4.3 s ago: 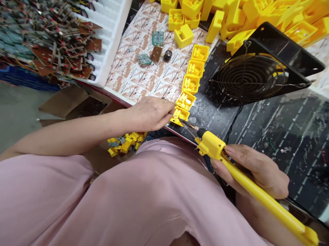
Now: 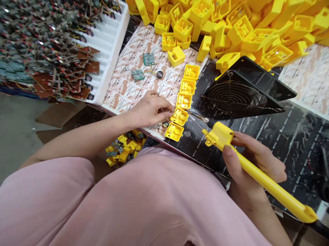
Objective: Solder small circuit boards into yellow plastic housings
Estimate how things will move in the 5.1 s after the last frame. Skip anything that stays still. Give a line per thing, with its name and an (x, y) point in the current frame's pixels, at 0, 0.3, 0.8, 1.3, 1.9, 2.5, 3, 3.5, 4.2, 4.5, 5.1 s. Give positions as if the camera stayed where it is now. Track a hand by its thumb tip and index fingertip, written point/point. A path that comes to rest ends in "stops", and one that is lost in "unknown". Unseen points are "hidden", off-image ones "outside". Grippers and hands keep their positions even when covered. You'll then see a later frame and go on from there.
yellow soldering gun: hidden (231, 153) (227, 154) (238, 152) (193, 111) (194, 113) (200, 114) (214, 130) (234, 153) (232, 150) (217, 155)
left hand: (171, 113)/(172, 115) (170, 113)/(169, 115) (171, 114)/(170, 116) (166, 107)/(165, 109) (171, 115)/(170, 114) (172, 116)/(169, 113) (173, 112)/(174, 113) (172, 110)/(173, 110) (172, 110)/(171, 110) (172, 110)/(172, 110) (169, 114)/(169, 117)

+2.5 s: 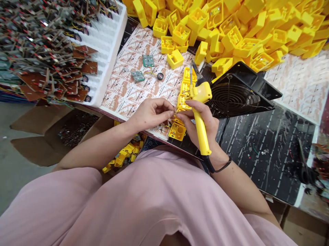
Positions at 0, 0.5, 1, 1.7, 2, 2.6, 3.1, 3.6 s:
yellow soldering gun: (199, 113) (204, 114) (217, 127) (236, 147) (234, 145) (221, 151) (230, 154) (234, 149)
right hand: (178, 115)/(184, 103) (185, 115)/(186, 110) unknown

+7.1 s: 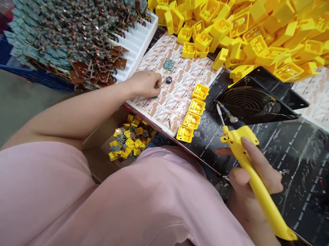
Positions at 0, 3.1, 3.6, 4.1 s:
yellow soldering gun: (247, 159) hidden (241, 168) (232, 177)
green circuit board with buzzer: (153, 95) (170, 132) stops
left hand: (156, 89)/(158, 87) (169, 122)/(168, 120) (172, 121)/(171, 121) (175, 129)/(174, 133)

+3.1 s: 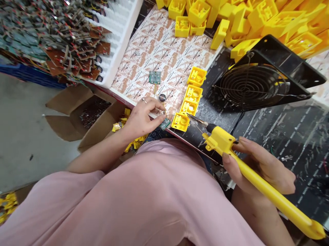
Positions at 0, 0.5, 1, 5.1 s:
yellow soldering gun: hidden (240, 157) (231, 167) (243, 146)
left hand: (163, 112)/(163, 111) (166, 112)/(166, 112) (170, 120)/(170, 124) (174, 99)/(176, 83)

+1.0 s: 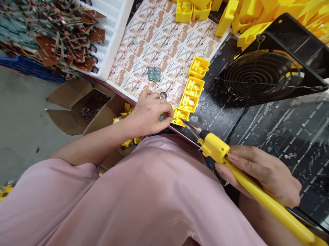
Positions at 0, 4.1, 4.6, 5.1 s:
yellow soldering gun: (230, 164) (244, 143) (237, 145) (231, 147)
left hand: (169, 115)/(168, 119) (173, 93)/(175, 76) (181, 100)/(178, 105) (178, 103)/(174, 105)
right hand: (218, 161)/(225, 156) (230, 138)/(267, 122) unknown

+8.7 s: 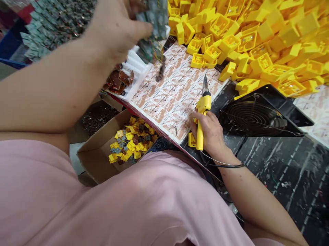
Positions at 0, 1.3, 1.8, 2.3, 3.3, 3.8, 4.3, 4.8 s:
yellow soldering gun: (203, 113) (253, 174) (264, 196) (260, 193) (250, 188) (250, 185) (248, 183) (246, 181)
right hand: (191, 121)/(189, 116) (226, 177)/(236, 164) (251, 185)/(271, 174) unknown

